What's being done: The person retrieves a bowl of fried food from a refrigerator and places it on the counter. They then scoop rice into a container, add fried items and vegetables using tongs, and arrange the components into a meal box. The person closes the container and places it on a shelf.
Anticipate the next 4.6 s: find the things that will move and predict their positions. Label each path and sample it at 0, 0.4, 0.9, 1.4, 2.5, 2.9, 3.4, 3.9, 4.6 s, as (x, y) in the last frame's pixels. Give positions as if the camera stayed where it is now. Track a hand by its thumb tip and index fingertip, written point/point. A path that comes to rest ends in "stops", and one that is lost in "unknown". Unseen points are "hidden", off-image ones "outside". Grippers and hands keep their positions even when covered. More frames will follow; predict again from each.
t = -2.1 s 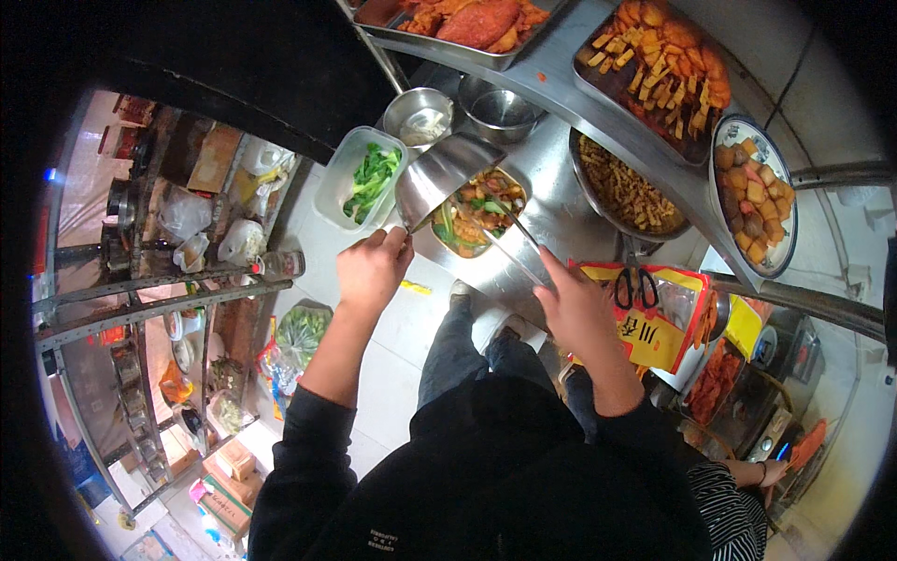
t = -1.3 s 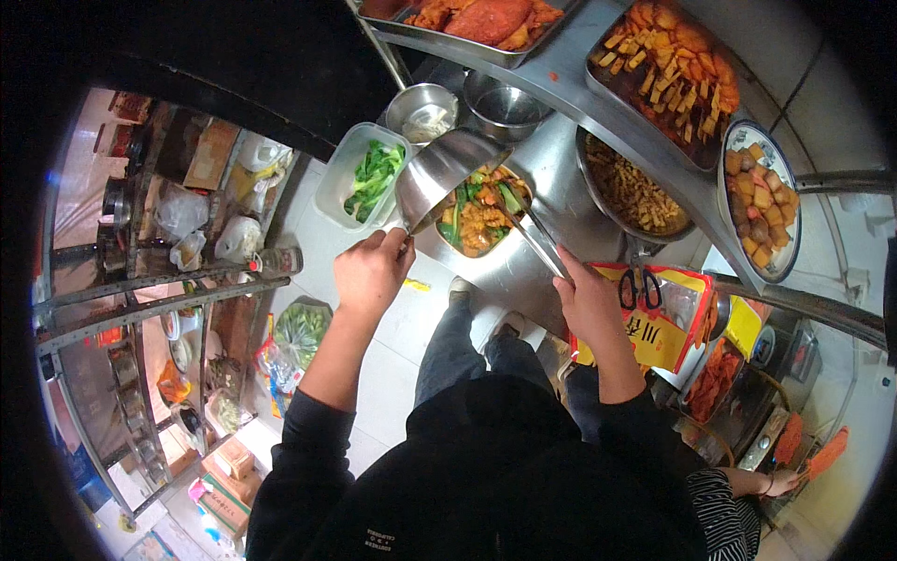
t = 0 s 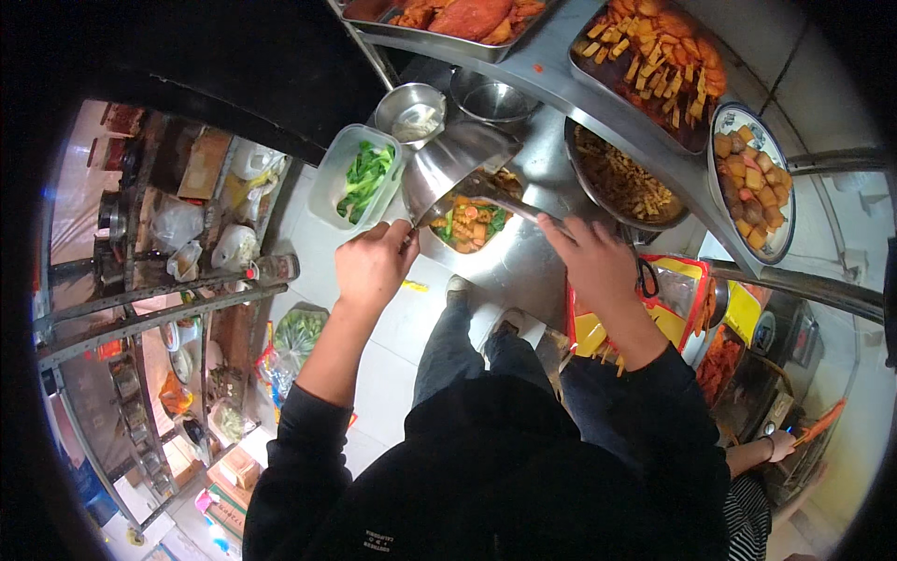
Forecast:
steel saucepan with wooden handle: (454, 165) (447, 164) (421, 166) (415, 168) (409, 174) (397, 174) (355, 191) (361, 200) (491, 214)
metal tongs: (516, 206) (520, 219) (505, 237) (521, 255) (554, 241) (530, 257) (509, 255) (506, 270) (507, 225)
left hand: (411, 235)/(400, 238) (398, 234)/(387, 238) (386, 237)/(374, 238) (384, 241)/(374, 242) (383, 249)/(372, 249) (380, 247)/(374, 251) (353, 262)/(355, 273) (361, 273)/(363, 281) (448, 278)/(441, 287)
right hand: (578, 252)/(550, 223) (586, 262)/(563, 231) (541, 279)/(535, 243) (555, 304)/(554, 272) (573, 291)/(577, 264) (564, 302)/(562, 269) (545, 303)/(542, 270) (549, 318)/(546, 283) (562, 276)/(552, 243)

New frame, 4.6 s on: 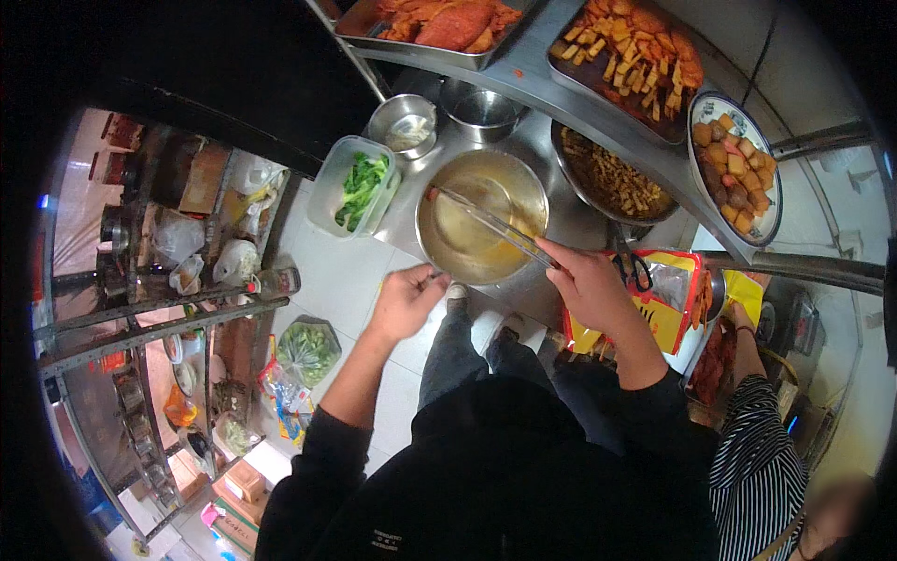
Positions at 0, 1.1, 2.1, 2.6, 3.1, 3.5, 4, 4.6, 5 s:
steel saucepan with wooden handle: (482, 216) (528, 316) (532, 263) (534, 223) stops
metal tongs: (498, 226) (578, 285) (561, 263) (565, 271) (555, 258) (551, 249) (566, 255) (566, 255) hidden
gold foil meal box with food: (467, 209) (467, 209) (467, 209) (467, 209) (464, 209) (450, 213) stops
silver foil seasoning pouch: hidden hidden hidden hidden hidden hidden hidden (858, 332) (562, 247)
left hand: (444, 280)/(438, 289) (483, 354)/(480, 367) (509, 332)/(508, 334) (463, 267)/(460, 269) (422, 220)/(419, 216) (417, 227)/(409, 221) (412, 289)/(406, 274) (443, 307)/(439, 291) (505, 325)/(491, 261)
right hand: (553, 272)/(543, 241) (614, 344)/(611, 312) (599, 319)/(597, 288) (586, 323)/(590, 291) (570, 309)/(584, 277) (563, 297)/(580, 265) unknown

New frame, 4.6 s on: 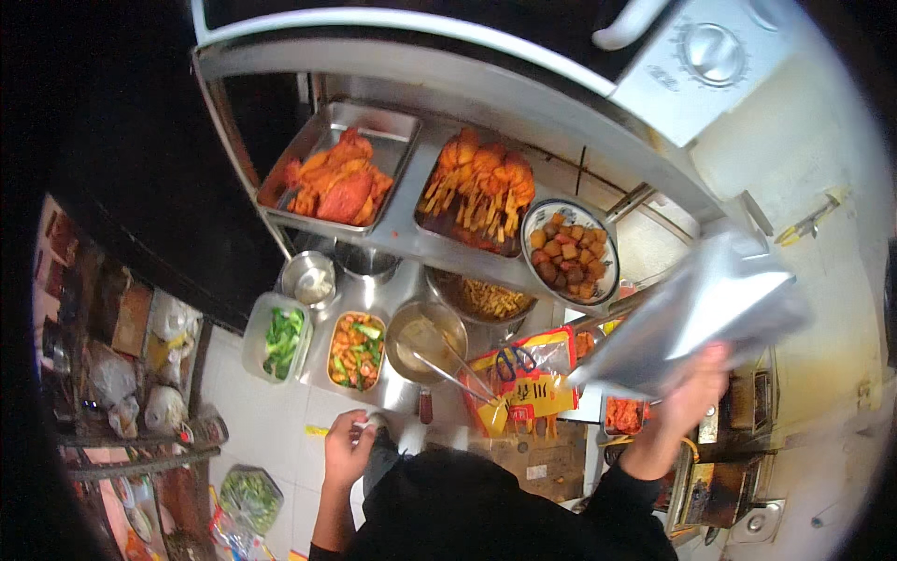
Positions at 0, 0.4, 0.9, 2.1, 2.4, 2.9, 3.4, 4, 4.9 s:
silver foil seasoning pouch: (697, 316) (452, 359) (431, 366) (430, 364) (400, 365) (400, 345) (421, 341) (432, 363) (641, 271)
left hand: (372, 429)/(365, 417) (425, 429)/(400, 384) (430, 418)/(408, 382) (421, 423)/(400, 387) (399, 418)/(375, 381) (396, 394)/(375, 360) (411, 396)/(391, 361) (423, 421)/(403, 383) (381, 432)/(376, 396)
right hand: (708, 347)/(688, 347) (490, 360)/(489, 382) (471, 352)/(486, 372) (462, 358)/(478, 375) (435, 352)/(454, 369) (436, 334)/(454, 352) (454, 334)/(470, 356) (466, 357)/(481, 375) (658, 327)/(643, 306)

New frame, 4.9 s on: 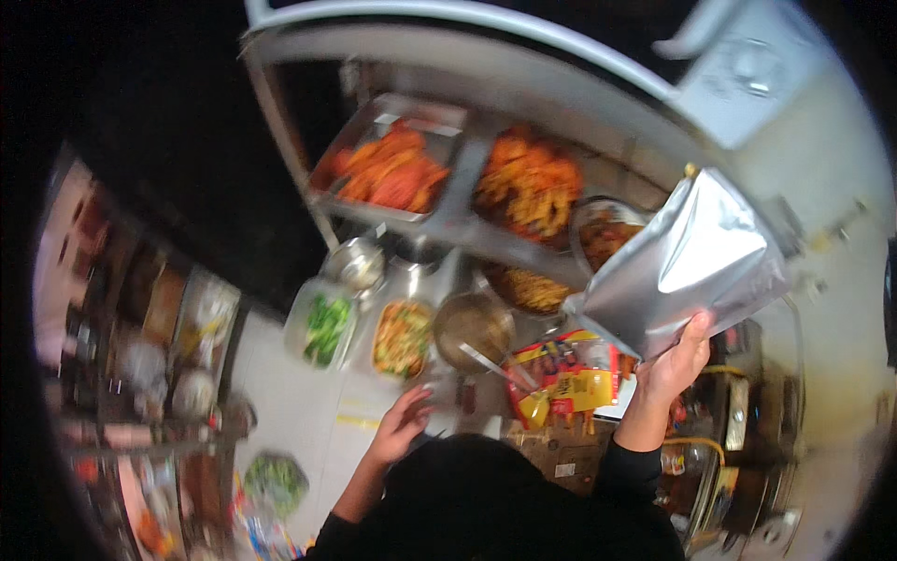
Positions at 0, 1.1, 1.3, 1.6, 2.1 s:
silver foil seasoning pouch: hidden (770, 146) (803, 244) (670, 362) (484, 369)
left hand: (423, 421)/(420, 384) (384, 381)/(378, 359) (391, 397)/(385, 375) (419, 425)/(419, 396) (466, 422)/(447, 379)
right hand: (701, 322)/(687, 301) (793, 164)/(791, 184) (854, 305)/(845, 298) (683, 373)/(676, 377) (519, 360)/(528, 372)

